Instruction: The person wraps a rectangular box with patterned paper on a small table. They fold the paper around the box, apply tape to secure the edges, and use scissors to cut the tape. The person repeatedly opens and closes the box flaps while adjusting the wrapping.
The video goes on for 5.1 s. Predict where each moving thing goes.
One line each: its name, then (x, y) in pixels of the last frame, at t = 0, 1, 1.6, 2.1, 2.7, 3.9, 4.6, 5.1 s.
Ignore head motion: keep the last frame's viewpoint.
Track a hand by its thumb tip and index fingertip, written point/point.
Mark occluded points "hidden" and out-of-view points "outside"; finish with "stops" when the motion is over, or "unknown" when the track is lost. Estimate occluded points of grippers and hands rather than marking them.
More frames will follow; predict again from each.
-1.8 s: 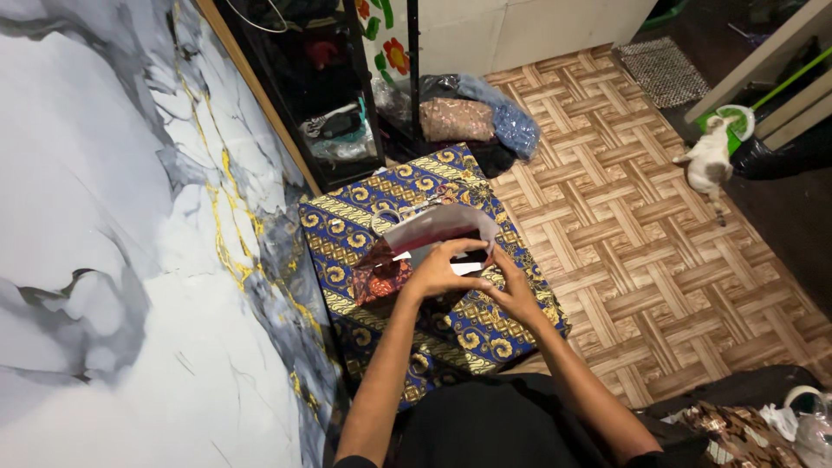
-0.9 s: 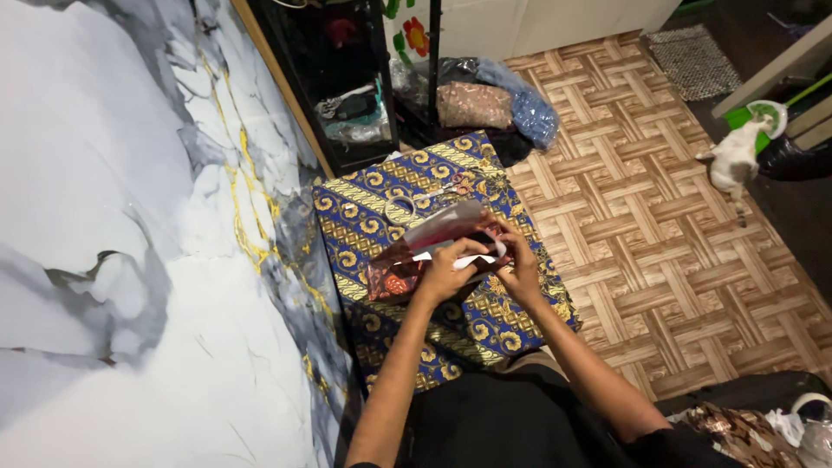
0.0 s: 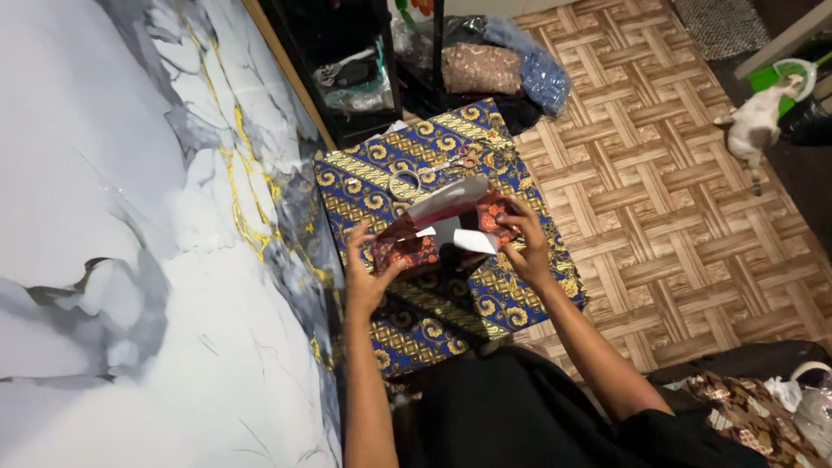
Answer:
left hand: (404, 261)/(372, 236) (402, 238)/(383, 228) (403, 242)/(384, 234) (402, 244)/(393, 241) (404, 249)/(399, 246) (405, 247)/(398, 244) stops
right hand: (503, 238)/(501, 219) (484, 253)/(489, 225) (510, 235)/(511, 224) (487, 244)/(490, 229) (511, 247)/(500, 215) (489, 240)/(486, 232) (501, 211)/(494, 214) (495, 220)/(494, 212)

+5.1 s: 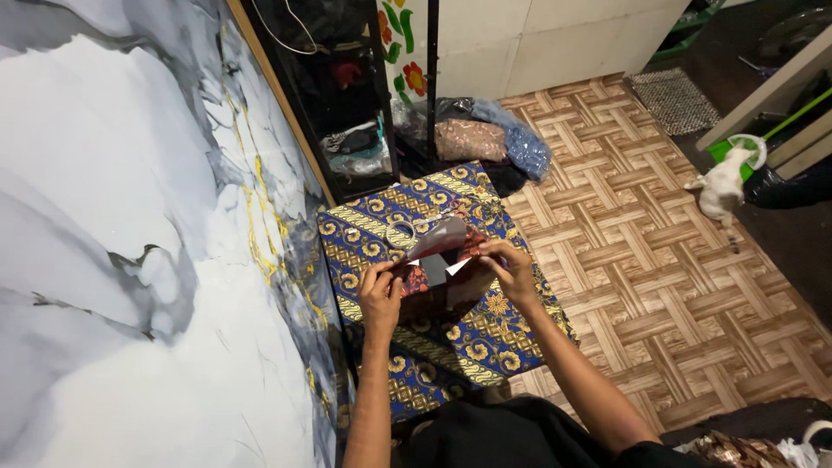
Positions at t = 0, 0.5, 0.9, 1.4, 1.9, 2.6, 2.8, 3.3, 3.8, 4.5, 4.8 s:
box in red patterned wrapping paper: (439, 265) (440, 266) (441, 265) (429, 274) (426, 274) (428, 277) (427, 276) stops
left hand: (399, 279)/(394, 276) (399, 278)/(394, 275) (405, 273)/(395, 268) (457, 283)/(461, 274) (465, 285)/(465, 257) (466, 285)/(464, 258) (466, 287)/(472, 270) (400, 274)/(383, 245) (398, 275)/(396, 265) (406, 268)/(396, 264) (413, 269)/(386, 250)
right hand: (482, 260)/(481, 253) (475, 240)/(476, 241) (472, 240)/(477, 238) (475, 242)/(480, 241) (473, 242)/(479, 237) (466, 248)/(464, 233) (469, 246)/(466, 236) (466, 246)/(468, 238) (466, 250)/(469, 240) (463, 243)/(467, 241) (460, 243)/(470, 239)

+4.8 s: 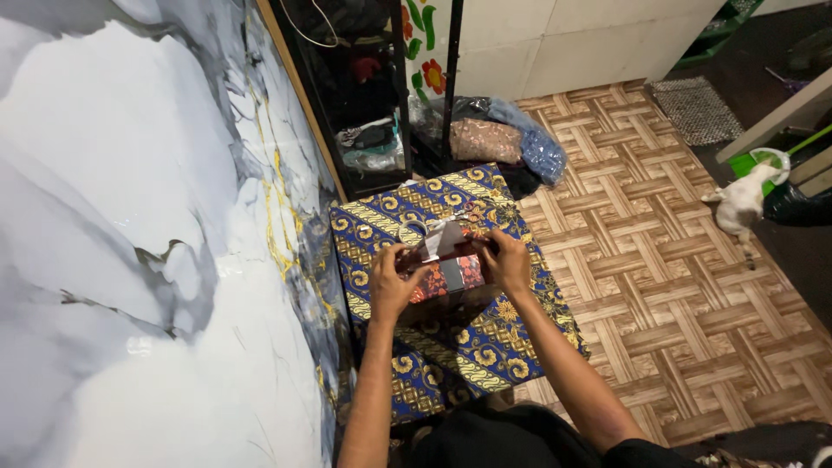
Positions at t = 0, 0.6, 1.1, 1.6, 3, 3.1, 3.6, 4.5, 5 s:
left hand: (429, 269)/(403, 248) (409, 279)/(418, 264) (421, 273)/(413, 264) (422, 278)/(429, 264) (465, 275)/(396, 236) (465, 275)/(396, 235) (462, 280)/(398, 236) (442, 286)/(433, 267) (463, 280)/(434, 257)
right hand: (476, 245)/(487, 241) (481, 262)/(480, 244) (478, 256)/(482, 251) (480, 260)/(485, 257) (484, 260)/(490, 237) (491, 260)/(490, 242) (495, 260)/(497, 257) (492, 269)/(506, 267) (487, 274)/(500, 273)

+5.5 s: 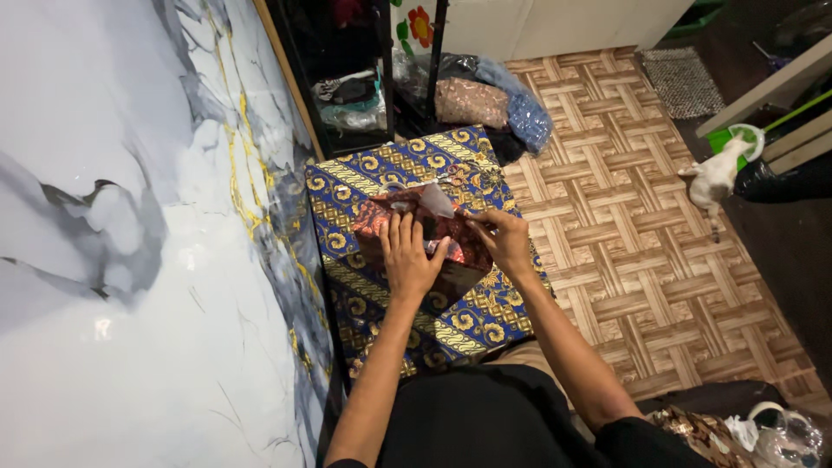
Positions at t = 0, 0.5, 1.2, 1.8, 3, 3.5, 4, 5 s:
box in red patterned wrapping paper: (426, 242) (423, 244) (425, 241) (426, 235) (425, 236) (427, 240) (436, 232) (433, 225)
left hand: (446, 238)/(415, 222) (444, 247)/(412, 222) (443, 230)/(419, 218) (438, 230)/(418, 210) (444, 231)/(420, 219) (446, 228)/(423, 215) (453, 227)/(425, 206) (452, 217)/(427, 190)
right hand: (469, 222)/(471, 215) (462, 230)/(461, 219) (455, 176)/(459, 175) (445, 188)/(454, 183) (383, 168)/(397, 141) (408, 191)/(406, 177) (410, 167)/(428, 157) (432, 163)/(435, 164)

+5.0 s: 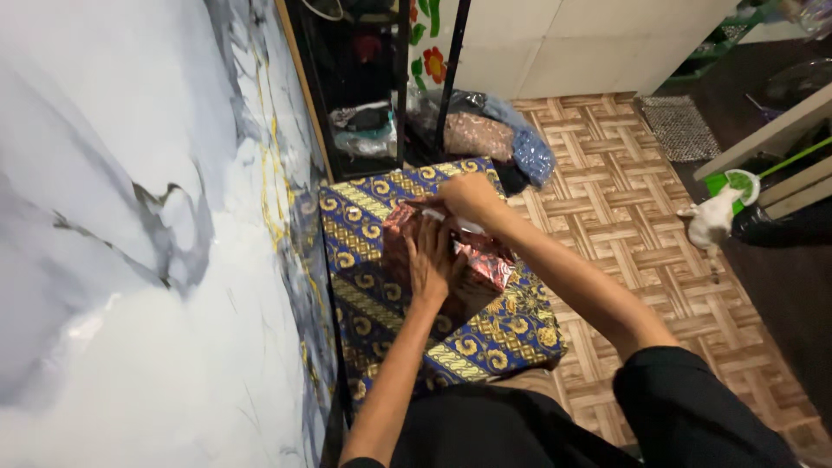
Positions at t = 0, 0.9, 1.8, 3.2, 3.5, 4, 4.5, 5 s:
box in red patterned wrapping paper: (449, 256) (449, 257) (442, 278) (453, 275) (457, 279) (460, 276) (454, 277) (452, 275)
left hand: (468, 249)/(444, 222) (422, 223)/(409, 188) (401, 259)/(414, 241) (405, 264)/(417, 253) (415, 272)/(424, 256) (418, 275)/(440, 262) (413, 276)/(434, 265) (427, 277)/(433, 266)
right hand: (450, 197)/(452, 198) (494, 256)/(491, 249) (490, 256)/(485, 243) (494, 268)/(487, 252) (493, 268)/(488, 255) (487, 262)/(489, 251) (480, 287)/(484, 268) (474, 287)/(465, 253)

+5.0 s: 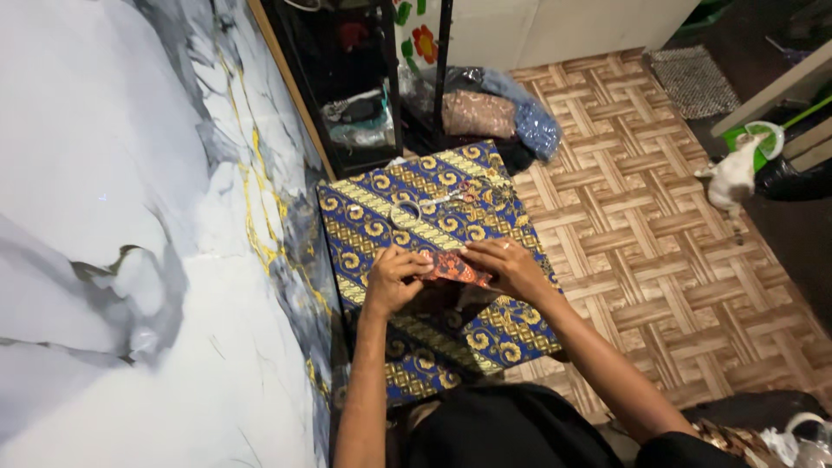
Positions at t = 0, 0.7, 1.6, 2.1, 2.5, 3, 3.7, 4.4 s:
left hand: (425, 278)/(430, 267) (419, 283)/(434, 264) (421, 281)/(432, 268) (417, 285)/(429, 248) (420, 286)/(431, 246) (422, 289)/(427, 258) (418, 266)/(406, 245) (404, 277)/(380, 252)
right hand: (475, 284)/(462, 251) (475, 281)/(458, 254) (476, 283)/(457, 257) (481, 275)/(463, 250) (466, 294)/(476, 258) (485, 263)/(483, 243) (495, 249)/(495, 241) (545, 227)/(530, 219)

